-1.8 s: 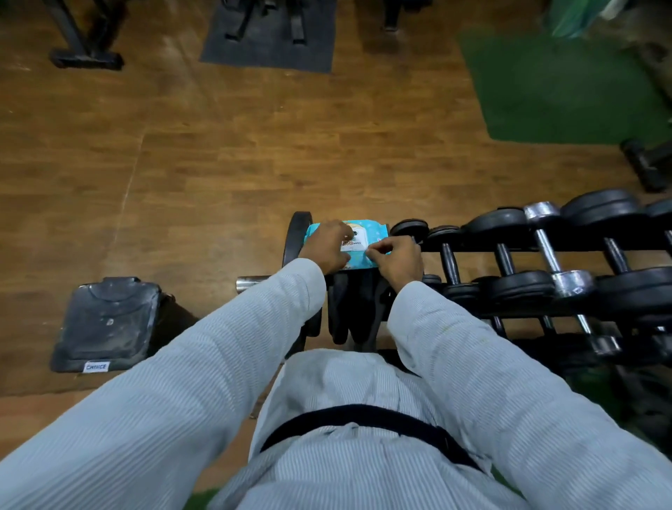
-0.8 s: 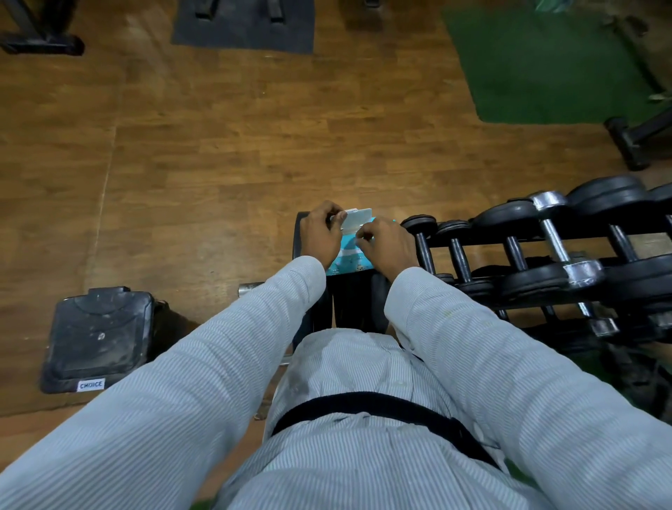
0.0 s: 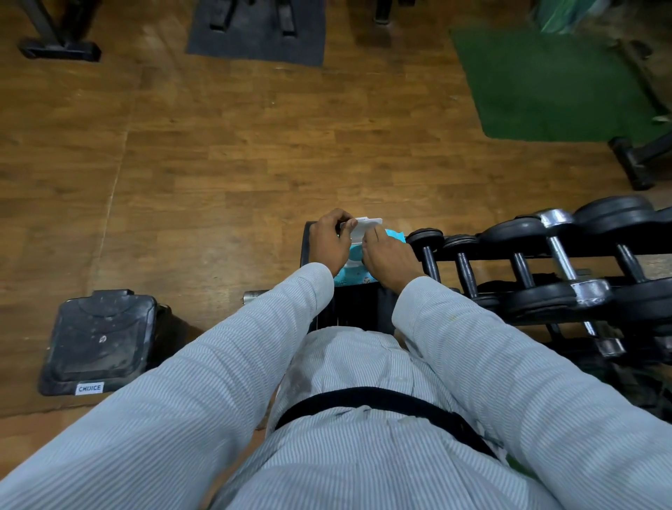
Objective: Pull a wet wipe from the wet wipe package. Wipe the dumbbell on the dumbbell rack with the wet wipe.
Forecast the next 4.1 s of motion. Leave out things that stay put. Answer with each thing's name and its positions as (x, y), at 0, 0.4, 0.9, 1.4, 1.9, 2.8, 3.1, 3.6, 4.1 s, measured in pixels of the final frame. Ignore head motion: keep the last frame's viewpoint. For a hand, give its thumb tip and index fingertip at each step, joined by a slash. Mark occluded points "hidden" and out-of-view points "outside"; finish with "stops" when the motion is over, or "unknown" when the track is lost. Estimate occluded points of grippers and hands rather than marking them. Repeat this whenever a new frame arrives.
white wet wipe: hidden hidden hidden (376, 243) (375, 247) (406, 242) (419, 245) (467, 242) (483, 251)
left hand: (351, 222)/(352, 226) (352, 221)/(354, 227) (352, 223)/(354, 229) (351, 224)/(353, 229) (352, 223)/(353, 229) (359, 227)/(358, 233) (386, 229)/(384, 233) (458, 243)/(459, 237) (465, 251)/(470, 250)
right hand: (369, 248)/(373, 240) (371, 251)/(377, 246) (376, 248)/(375, 249) (366, 244)/(367, 247) (362, 251)/(364, 249) (407, 220)/(408, 222) (434, 232)/(420, 229) (465, 243)/(459, 239) (484, 254)/(483, 249)

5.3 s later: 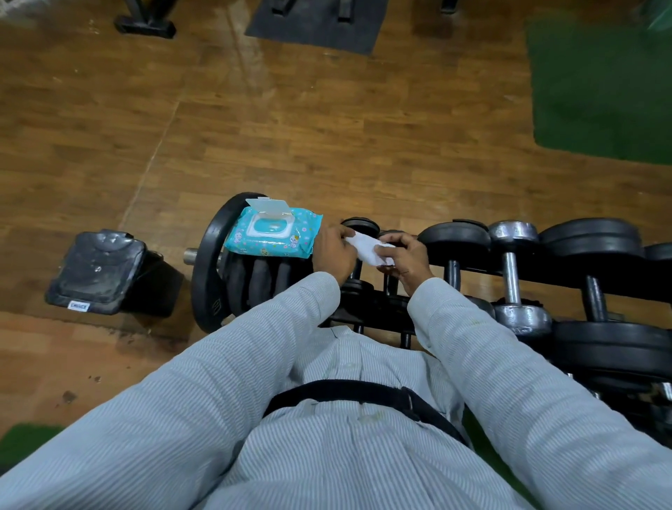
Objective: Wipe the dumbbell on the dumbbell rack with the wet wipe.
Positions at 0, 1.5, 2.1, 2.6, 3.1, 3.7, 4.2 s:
white wet wipe: (369, 248) (345, 253) (343, 268) (360, 236) (363, 270) (355, 266) (351, 251)
left hand: (341, 247)/(351, 235) (325, 295)/(334, 275) (320, 281)/(334, 279) (321, 279)/(334, 276) (322, 280)/(336, 278) (327, 271)/(331, 279) (320, 285)/(333, 274)
right hand: (375, 250)/(379, 244) (354, 242)/(354, 248) (359, 277)/(342, 277) (373, 273)/(357, 240) (358, 271)/(357, 265) (368, 273)/(366, 283) (350, 245)/(350, 247)

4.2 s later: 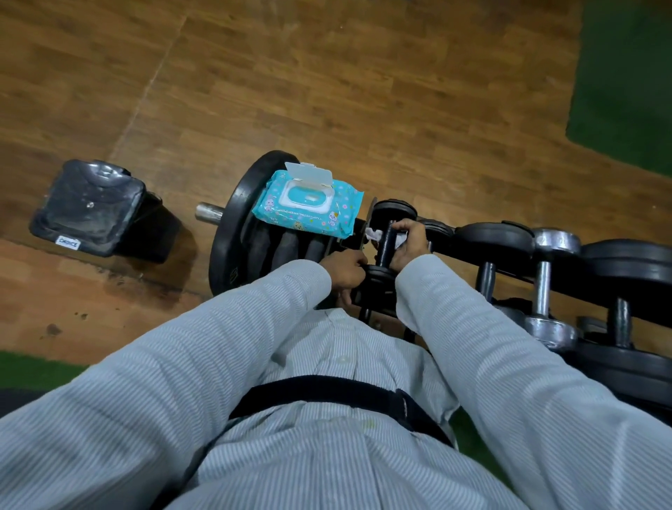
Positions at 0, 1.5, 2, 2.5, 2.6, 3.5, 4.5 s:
white wet wipe: (386, 238) (423, 277) (428, 275) (421, 275) (421, 275) (423, 241) (438, 269)
left hand: (353, 272)/(364, 259) (401, 272)/(394, 273) (390, 269)/(393, 269) (392, 268)/(395, 270) stops
right hand: (388, 232)/(386, 233) (434, 287)/(443, 274) (422, 265)/(425, 267) (435, 300)/(429, 294) (443, 307)/(425, 293) (434, 283)/(430, 246) (424, 286)/(425, 290)

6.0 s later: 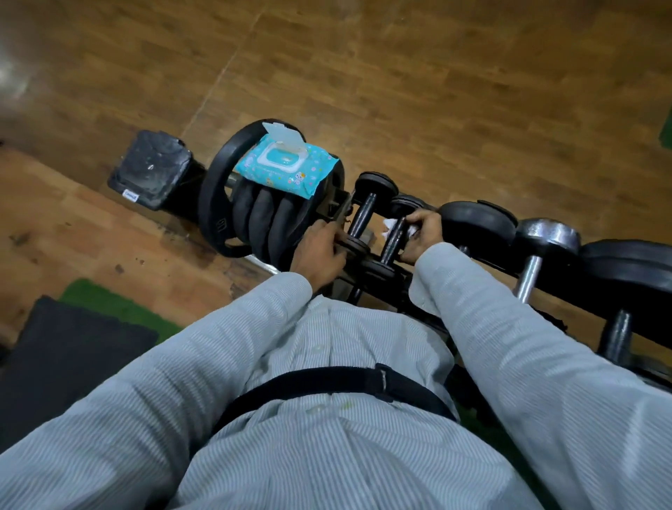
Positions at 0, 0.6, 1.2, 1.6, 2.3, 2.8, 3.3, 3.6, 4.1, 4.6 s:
white wet wipe: (397, 227) (452, 251) (531, 284) (445, 277) (434, 273) (444, 275) (456, 278) (453, 235) (463, 241) (475, 252)
left hand: (338, 252)/(340, 242) (348, 260)/(355, 252) (398, 315)/(405, 307) (394, 309)/(402, 302) (439, 294)/(417, 278) (427, 283)/(421, 283) (419, 260)/(410, 252) stops
right hand: (406, 224)/(402, 223) (389, 252)/(395, 252) (540, 299)/(537, 316) (455, 285)/(451, 297) (460, 247)/(445, 263) (448, 253)/(443, 264) (489, 321)/(449, 284) (475, 285)/(454, 248) (484, 288)/(458, 242) (467, 280)/(461, 261)

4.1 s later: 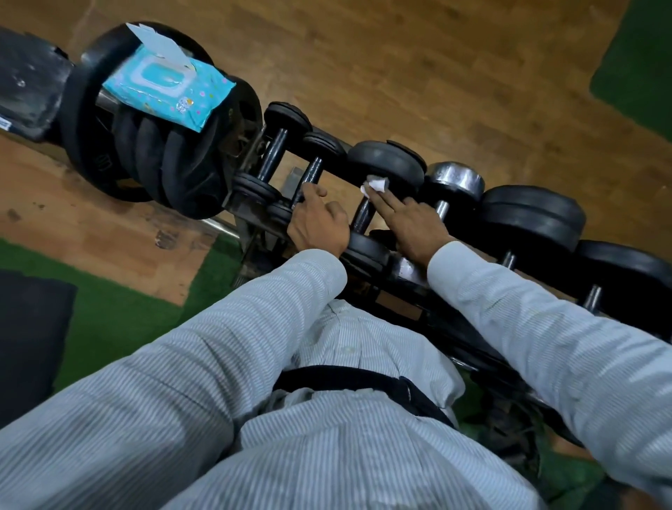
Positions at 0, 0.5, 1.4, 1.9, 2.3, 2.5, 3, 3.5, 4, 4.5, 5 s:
white wet wipe: (374, 186) (383, 197) (375, 209) (375, 194) (371, 226) (368, 220) (441, 230) (429, 246) (439, 255) (404, 240) (418, 239)
left hand: (325, 205)/(319, 193) (326, 204)/(320, 195) (325, 205)/(321, 195) (329, 206)/(326, 198) (332, 204)/(329, 197) (335, 204)/(330, 195) (412, 238)/(418, 222) (394, 237)/(396, 211) (379, 232)/(371, 207) (393, 231)/(375, 203) (382, 233)/(376, 210)
right hand: (393, 234)/(367, 187) (373, 227)/(370, 207) (364, 203)/(363, 209) (378, 206)/(374, 211) (377, 220)/(377, 221) (366, 226)/(373, 225) (440, 242)/(441, 240) (433, 251)/(431, 243) (443, 231)/(434, 238) (438, 206)/(416, 233) (436, 275)/(405, 256)

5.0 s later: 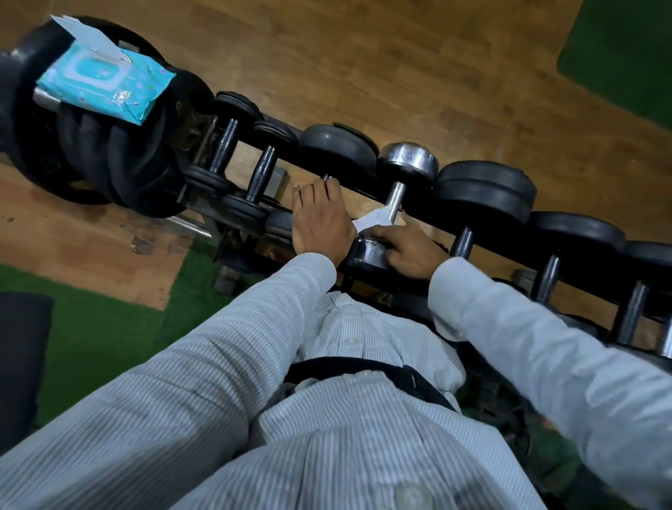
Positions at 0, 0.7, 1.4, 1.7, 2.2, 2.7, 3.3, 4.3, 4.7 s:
white wet wipe: (372, 220) (373, 218) (393, 206) (379, 185) (390, 220) (378, 225) (388, 186) (477, 257) (467, 250)
left hand: (336, 217)/(328, 193) (337, 216)/(329, 192) (337, 214)/(330, 197) (339, 214)/(331, 196) (340, 216)/(331, 195) (338, 216)/(329, 194) (339, 216)/(329, 193) (420, 259)/(424, 246) (424, 260)/(426, 249)
right hand: (391, 255)/(362, 238) (392, 249)/(370, 236) (388, 219)/(386, 212) (398, 189)/(403, 189) (367, 226)/(369, 234) (368, 236)/(379, 215) (370, 204)/(384, 191) (479, 252)/(486, 248) (488, 263)/(499, 240)

